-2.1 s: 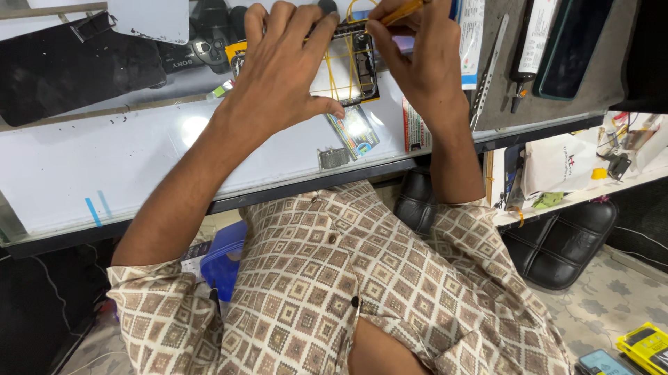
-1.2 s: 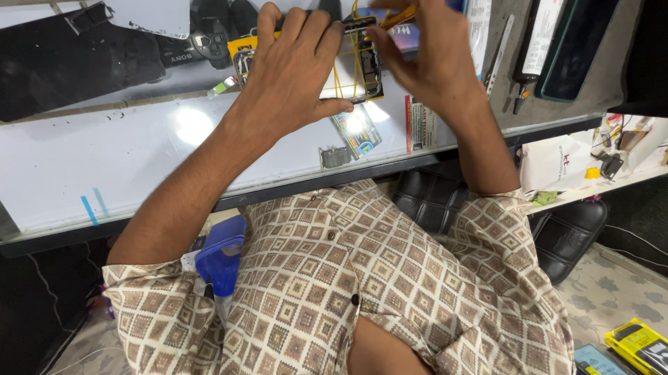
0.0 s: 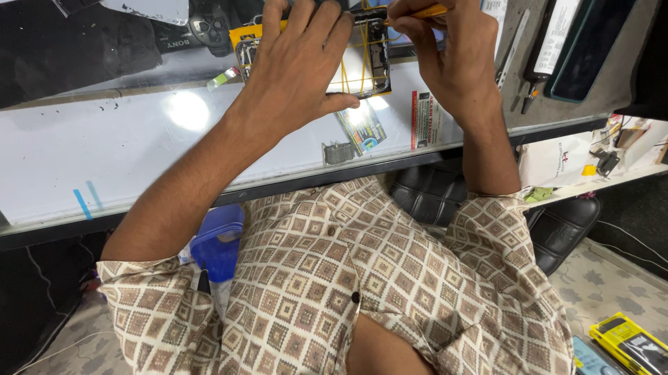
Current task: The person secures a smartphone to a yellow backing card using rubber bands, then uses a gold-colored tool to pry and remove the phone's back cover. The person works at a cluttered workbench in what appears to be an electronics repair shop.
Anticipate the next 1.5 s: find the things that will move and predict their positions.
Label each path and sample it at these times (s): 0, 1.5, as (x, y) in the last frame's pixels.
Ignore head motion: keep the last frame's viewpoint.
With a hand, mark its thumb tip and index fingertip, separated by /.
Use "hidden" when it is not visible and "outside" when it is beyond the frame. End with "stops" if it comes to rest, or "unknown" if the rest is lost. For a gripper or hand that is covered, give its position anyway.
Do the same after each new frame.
gold screwdriver: (426, 11) outside
right hand: (403, 11)/outside (382, 15)/outside

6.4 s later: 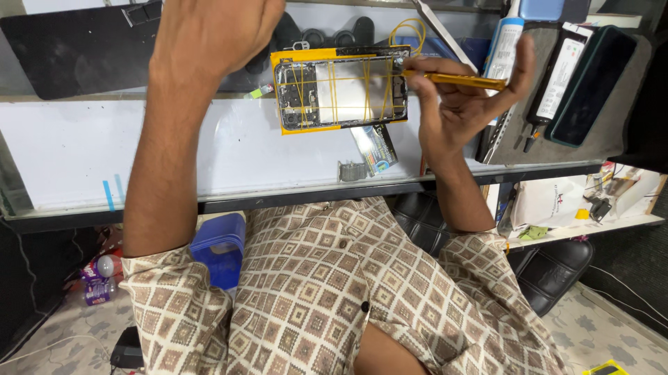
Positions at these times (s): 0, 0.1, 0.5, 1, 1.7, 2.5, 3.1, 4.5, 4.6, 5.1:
gold screwdriver: (457, 79) (465, 78) (466, 88) (465, 85) (434, 77) (412, 64) (411, 62) (426, 55) (417, 64) (426, 52)
right hand: (419, 71)/(524, 47) (430, 68)/(539, 49) (442, 82)/(524, 76) (441, 76)/(516, 75) (411, 67)/(453, 55) (406, 56)/(414, 32) (401, 57)/(413, 34) (402, 56)/(425, 28) stops

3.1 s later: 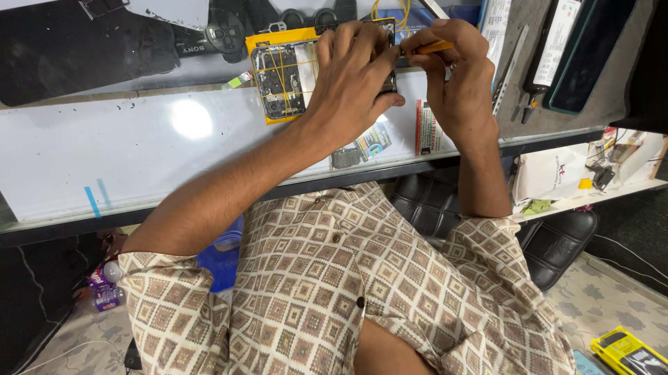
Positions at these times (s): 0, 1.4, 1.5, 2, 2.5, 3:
gold screwdriver: (433, 47) (450, 40) (440, 49) (450, 37) (443, 42) (443, 43)
left hand: (402, 106)/(396, 53) (367, 109)/(369, 30) (367, 108)/(369, 31) (365, 107)/(366, 28) (364, 104)/(365, 23) (364, 103)/(367, 20)
right hand: (420, 42)/(439, 17) (423, 41)/(453, 11) (420, 38)/(453, 10) (419, 43)/(454, 15) (415, 41)/(444, 24) (416, 40)/(452, 11)

